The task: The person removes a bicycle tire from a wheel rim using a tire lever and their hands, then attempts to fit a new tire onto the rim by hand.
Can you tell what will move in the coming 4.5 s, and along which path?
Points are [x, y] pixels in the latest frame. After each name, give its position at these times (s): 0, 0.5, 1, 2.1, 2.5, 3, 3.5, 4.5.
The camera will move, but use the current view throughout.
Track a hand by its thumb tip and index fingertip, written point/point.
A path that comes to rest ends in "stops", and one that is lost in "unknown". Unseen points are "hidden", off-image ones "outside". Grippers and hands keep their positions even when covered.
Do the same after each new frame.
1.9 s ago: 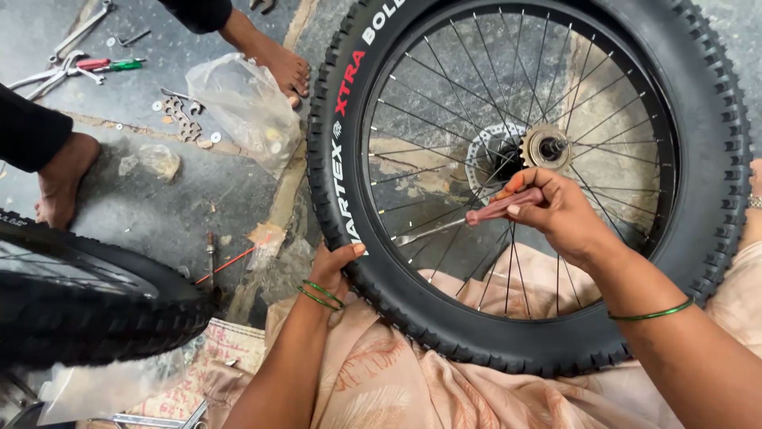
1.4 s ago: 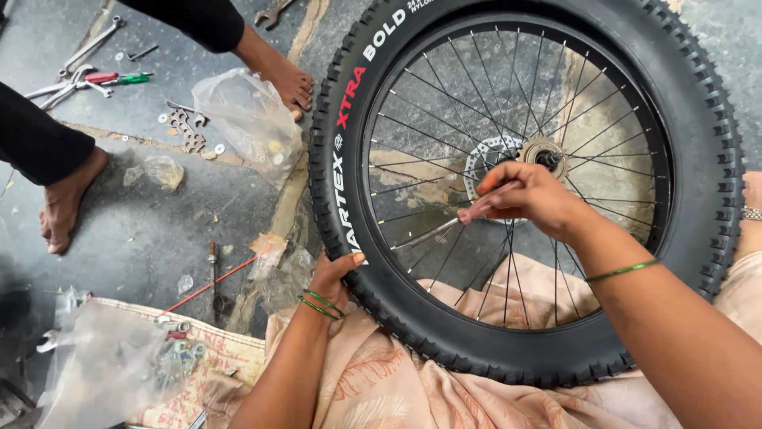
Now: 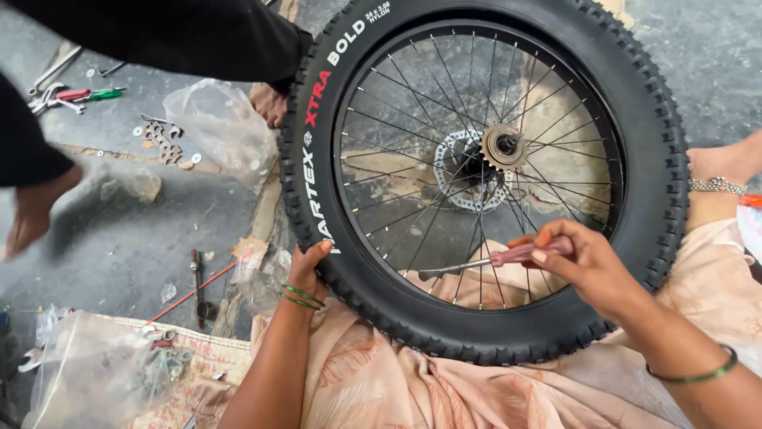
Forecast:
black knobby bicycle tire: [483, 161] [486, 161] [487, 161] [503, 169] [480, 167] [535, 183] [510, 185] [476, 185]
spoked wheel rim with sprocket and brake disc: [479, 167] [480, 165] [482, 160] [484, 155] [463, 155] [491, 156] [484, 166] [469, 162]
red-handled screwdriver used as a tire lever: [498, 259] [475, 248] [435, 363] [485, 369] [622, 318] [550, 296] [601, 199] hidden
left hand: [327, 244]/[326, 220] [325, 245]/[330, 229] [328, 240]/[330, 230] [338, 232]/[329, 223] [306, 225]/[309, 208] [333, 214]/[313, 211] [326, 226]/[306, 197] [278, 181]/[299, 177]
right hand: [539, 252]/[540, 244] [495, 220]/[498, 212] [447, 418]/[444, 394] outside [685, 378]/[668, 369] [585, 309]/[589, 295] [594, 206]/[602, 189] [668, 253]/[688, 262]

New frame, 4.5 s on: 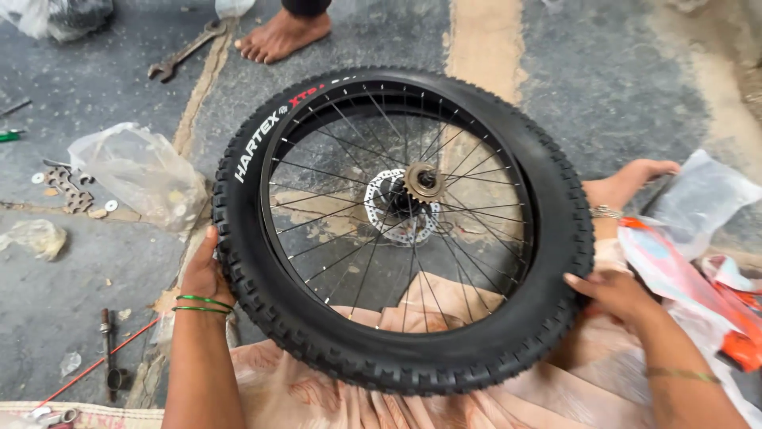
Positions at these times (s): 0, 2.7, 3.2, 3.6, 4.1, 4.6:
black knobby bicycle tire: [405, 229] hidden hidden [318, 89] [445, 251] [436, 235]
spoked wheel rim with sprocket and brake disc: [399, 209] [426, 226] stops

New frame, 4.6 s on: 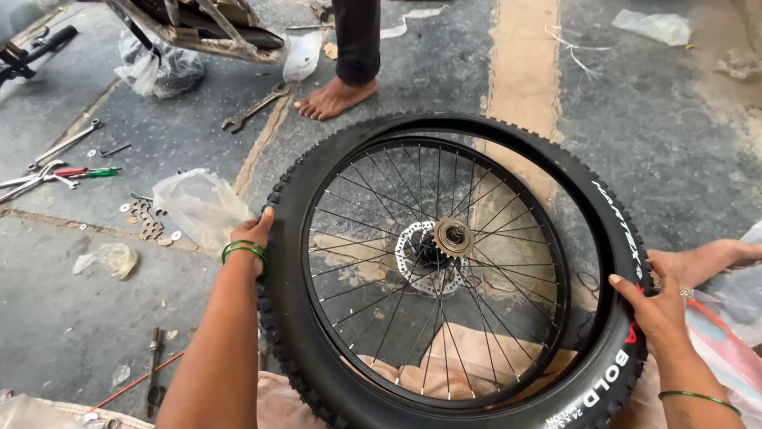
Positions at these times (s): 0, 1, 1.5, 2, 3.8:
black knobby bicycle tire: [455, 286] [475, 284] [480, 251] [463, 258] [476, 277]
spoked wheel rim with sprocket and brake disc: [436, 269] [442, 256] [448, 245] [435, 243] [433, 250]
left hand: [271, 210]/[258, 221] [309, 241]/[259, 227] [298, 237]/[275, 245] [293, 234]/[274, 244] [301, 244]/[270, 238]
right hand: [616, 278]/[653, 263] [608, 247]/[658, 222] [603, 186]/[640, 160] [579, 204]/[618, 180] unknown

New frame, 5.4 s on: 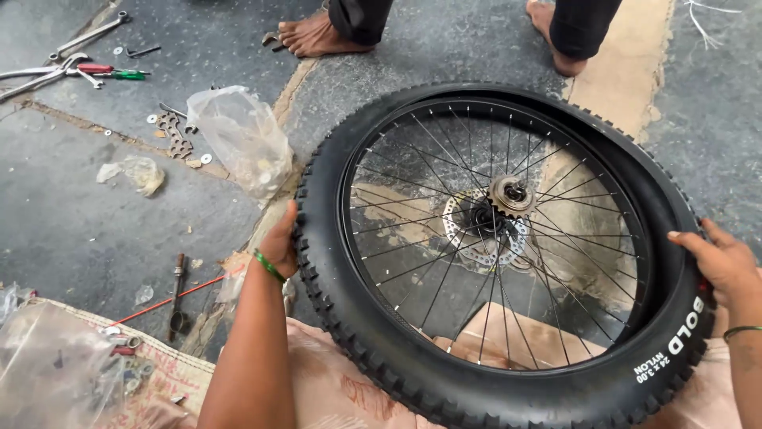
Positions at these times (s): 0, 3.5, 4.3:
left hand: [299, 201]/[322, 214] [276, 239]/[292, 252] [310, 258]/[334, 257]

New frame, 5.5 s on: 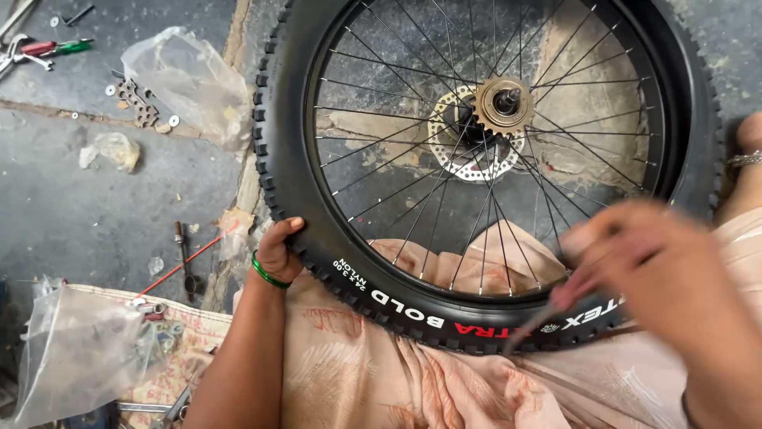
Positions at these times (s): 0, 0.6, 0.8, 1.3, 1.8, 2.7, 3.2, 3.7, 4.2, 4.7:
black knobby bicycle tire: [488, 137] [484, 131] [483, 132] [483, 131] [483, 131] [486, 130] [484, 133] [478, 137] [474, 162] [473, 164]
spoked wheel rim with sprocket and brake disc: [482, 131] [481, 125] [480, 125] [478, 123] [479, 124] [481, 125] [480, 127] [476, 127] [476, 147] [474, 147]
red-handled screwdriver used as a tire lever: [562, 298] [452, 211] [455, 206] [454, 203] [454, 203] [459, 203] [437, 193] [375, 329] [526, 342] hidden
left hand: [298, 221]/[316, 212] [297, 220]/[315, 212] [297, 219]/[315, 212] [296, 217]/[316, 210] [297, 217]/[316, 211] [296, 216]/[316, 206] [294, 213]/[314, 204] [288, 205]/[306, 198] [272, 208]/[297, 197] [258, 212]/[302, 197]
right hand: [562, 245]/[559, 248] [493, 149]/[490, 181] [493, 140]/[492, 176] [485, 135]/[490, 175] [483, 130]/[490, 174] [480, 171]/[485, 176] [446, 160]/[458, 158] [376, 377]/[367, 364] [521, 405]/[529, 381] [613, 370]/[625, 340]

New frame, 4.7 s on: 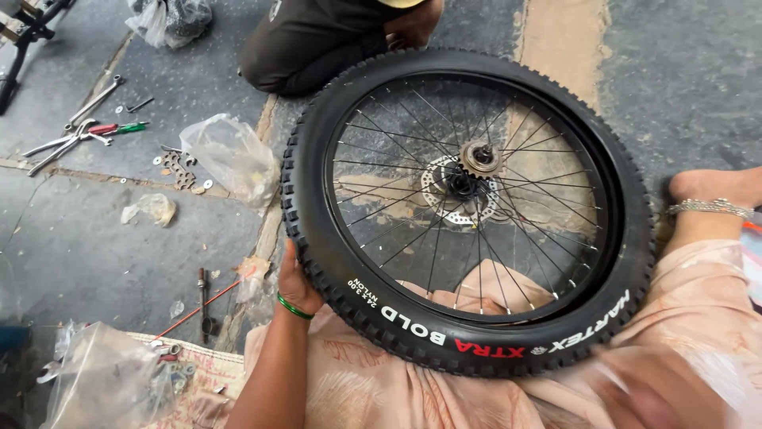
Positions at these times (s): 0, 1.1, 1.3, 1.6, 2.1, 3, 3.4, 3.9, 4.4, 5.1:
black knobby bicycle tire: [467, 211] [459, 197] [460, 199] [458, 201] [463, 192] [455, 204] [467, 215] [465, 195] [475, 188] [489, 177]
spoked wheel rim with sprocket and brake disc: [467, 198] [459, 186] [459, 188] [456, 187] [460, 183] [455, 191] [464, 200] [466, 182] [471, 175] [484, 168]
red-handled screwdriver used as a tire lever: hidden [453, 322] [385, 268] [341, 211] [345, 190] [527, 287] [507, 318] [439, 294] [419, 276] [408, 251]
left hand: [290, 239]/[326, 231] [284, 216]/[313, 210] [285, 215]/[314, 211] [287, 216]/[319, 212] [310, 264]/[350, 254] [294, 245]/[335, 232] [293, 235]/[337, 226] [280, 167]/[328, 174] [298, 262]/[348, 252] [336, 259]/[368, 246]
right hand: [603, 388]/[608, 356] [436, 346]/[455, 321] [370, 291]/[389, 278] [323, 232]/[336, 225] [326, 212]/[339, 210] [510, 302]/[532, 299] [488, 330]/[514, 331] [431, 331]/[438, 299] [402, 303]/[432, 290] [386, 271]/[417, 265]

